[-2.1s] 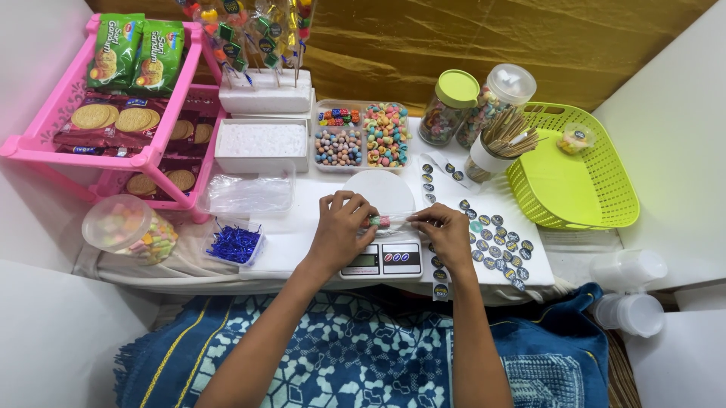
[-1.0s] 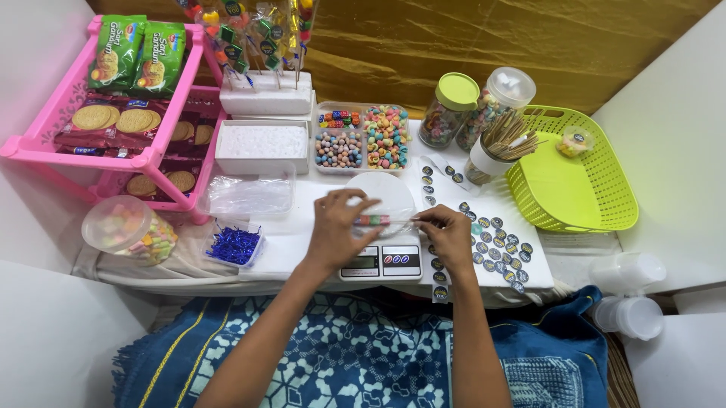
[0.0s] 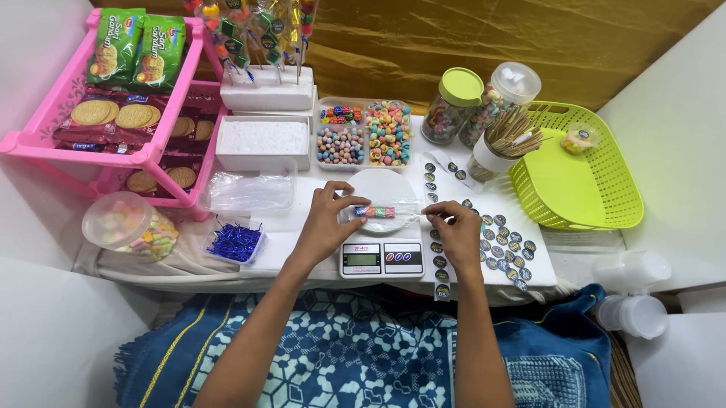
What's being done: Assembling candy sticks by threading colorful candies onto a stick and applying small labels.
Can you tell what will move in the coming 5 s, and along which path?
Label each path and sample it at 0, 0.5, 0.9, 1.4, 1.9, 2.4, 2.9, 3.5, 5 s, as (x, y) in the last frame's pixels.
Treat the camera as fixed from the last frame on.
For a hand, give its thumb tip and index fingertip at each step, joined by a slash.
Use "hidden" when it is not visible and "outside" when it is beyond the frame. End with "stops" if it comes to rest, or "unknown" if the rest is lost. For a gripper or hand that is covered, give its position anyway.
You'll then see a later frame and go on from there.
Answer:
left hand: (364, 220)/(368, 203) (364, 224)/(371, 204) (375, 229)/(385, 204) (386, 232)/(389, 217) (388, 224)/(388, 223) (390, 226)/(390, 226) (390, 221)/(391, 218) (389, 220)/(387, 217) (400, 218)/(394, 213)
right hand: (429, 219)/(424, 211) (425, 223)/(419, 214) (430, 210)/(430, 201) (399, 226)/(397, 224) (398, 204)/(395, 195) (395, 212)/(389, 209) (395, 229)/(393, 220) (394, 217)/(392, 212) (395, 209)/(392, 210)

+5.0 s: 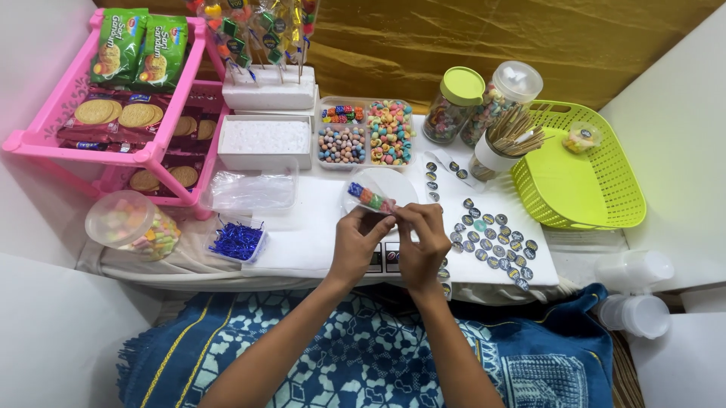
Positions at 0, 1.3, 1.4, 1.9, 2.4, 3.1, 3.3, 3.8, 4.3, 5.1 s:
colorful candy stick in clear wrapper: (372, 198) (363, 205) (363, 206) (360, 206) (363, 205) (373, 198) (371, 198) (363, 210) (375, 203) (375, 204)
left hand: (399, 218)/(394, 213) (392, 216)/(391, 213) (392, 217)/(389, 213) (390, 213)/(387, 209) (392, 214)/(390, 210) (360, 200)/(368, 217) (348, 197)/(363, 202) (345, 192)/(354, 189) (260, 197)/(260, 199) (257, 228)/(260, 220)
right hand: (395, 208)/(392, 210) (387, 213)/(383, 222) (389, 213)/(383, 221) (386, 210)/(383, 209) (389, 212)/(383, 214) (395, 209)/(389, 215) (394, 209)/(386, 215) (390, 215)/(382, 221) (402, 209)/(396, 216) (402, 209)/(395, 216)

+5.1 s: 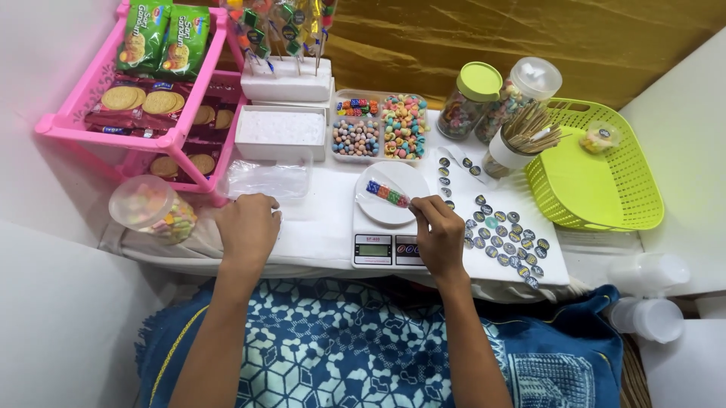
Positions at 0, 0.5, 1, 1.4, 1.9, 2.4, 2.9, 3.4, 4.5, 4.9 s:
colorful candy stick in clear wrapper: (388, 195) (388, 194) (374, 203) (366, 208) (360, 213) (359, 212) (356, 213) (362, 209) (350, 250) (355, 212)
left hand: (271, 216)/(274, 208) (266, 203)/(269, 199) (318, 187)/(318, 188) (345, 204)/(342, 204) (364, 215)/(353, 217) (373, 221)/(372, 215) (373, 224)/(374, 219) (377, 224)/(375, 226) (371, 258)/(371, 248) (379, 232)/(382, 236)
right hand: (414, 201)/(408, 207) (413, 201)/(408, 207) (394, 210)/(387, 211) (381, 215)/(375, 214) (378, 220)/(374, 221) (379, 220)/(377, 221) (379, 221)/(381, 214) (387, 216)/(384, 216) (379, 239)/(378, 249) (387, 216)/(380, 223)

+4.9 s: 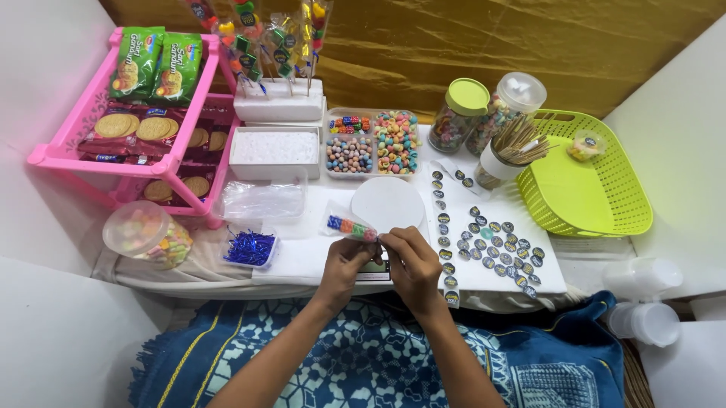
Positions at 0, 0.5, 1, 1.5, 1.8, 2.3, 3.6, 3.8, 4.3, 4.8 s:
colorful candy stick in clear wrapper: (353, 229) (362, 218) (357, 221) (350, 228) (348, 231) (356, 260) (357, 217) (354, 212) (377, 225) (373, 231)
left hand: (377, 247)/(380, 252) (377, 242)/(378, 250) (359, 240)/(371, 240) (360, 241)/(372, 247) (367, 236)/(369, 239) (364, 257)/(361, 258) (376, 235)/(377, 230) (365, 230)/(369, 229) stops
right hand: (384, 232)/(377, 240) (389, 228)/(382, 235) (383, 229)/(381, 231) (376, 236)/(374, 238) (374, 237)/(370, 240) (368, 260)/(367, 268) (381, 233)/(377, 239) stops

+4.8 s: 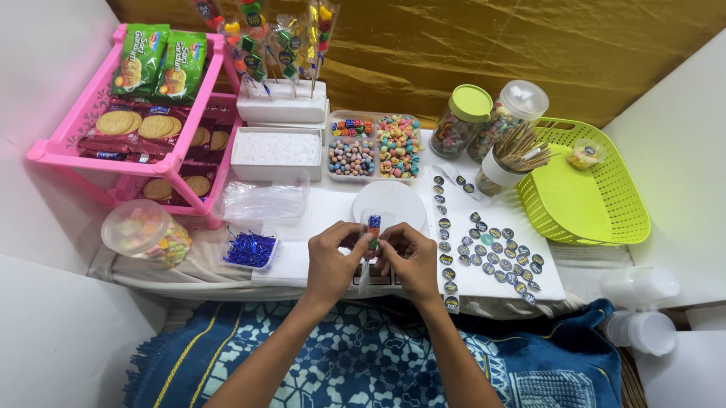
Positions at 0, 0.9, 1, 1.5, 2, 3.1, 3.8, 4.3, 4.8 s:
colorful candy stick in clear wrapper: (373, 236) (384, 237) (383, 235) (385, 229) (389, 224) (418, 198) (432, 192) (423, 195) (423, 195)
left hand: (371, 235)/(370, 233) (370, 244)/(374, 224) (370, 244)/(378, 237) (380, 248)/(379, 223) (383, 252)/(385, 218) (390, 273)/(396, 263) (381, 276)/(394, 256) (348, 251)/(360, 220) (332, 232)/(346, 213)
right hand: (378, 241)/(379, 242) (395, 231)/(393, 230) (396, 230)/(396, 222) (393, 234)/(394, 224) (399, 233)/(397, 215) (418, 233)/(415, 232) (429, 228)/(426, 226) (419, 230)/(418, 230) (418, 232)/(416, 232)

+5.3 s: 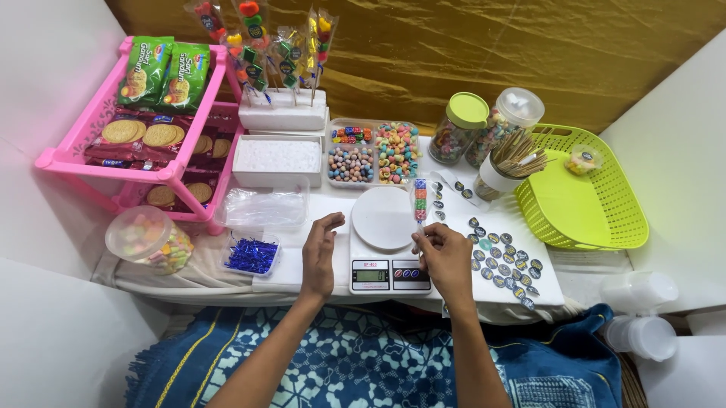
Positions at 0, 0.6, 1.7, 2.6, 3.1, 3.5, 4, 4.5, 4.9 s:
colorful candy stick in clear wrapper: (420, 201) (390, 221) (388, 221) (350, 222) (346, 220) (349, 221) stops
left hand: (329, 231)/(343, 215) (331, 231)/(347, 219) (331, 230)/(349, 221) (354, 239)/(356, 233) (354, 237)/(353, 233) (355, 239)/(355, 236) stops
right hand: (415, 236)/(415, 236) (400, 243)/(403, 252) (406, 239)/(407, 255) (356, 256)/(355, 259) (433, 227)/(429, 224) (448, 220)/(450, 212) (442, 218)/(442, 215) (449, 213)/(447, 213) (452, 213)/(452, 210)

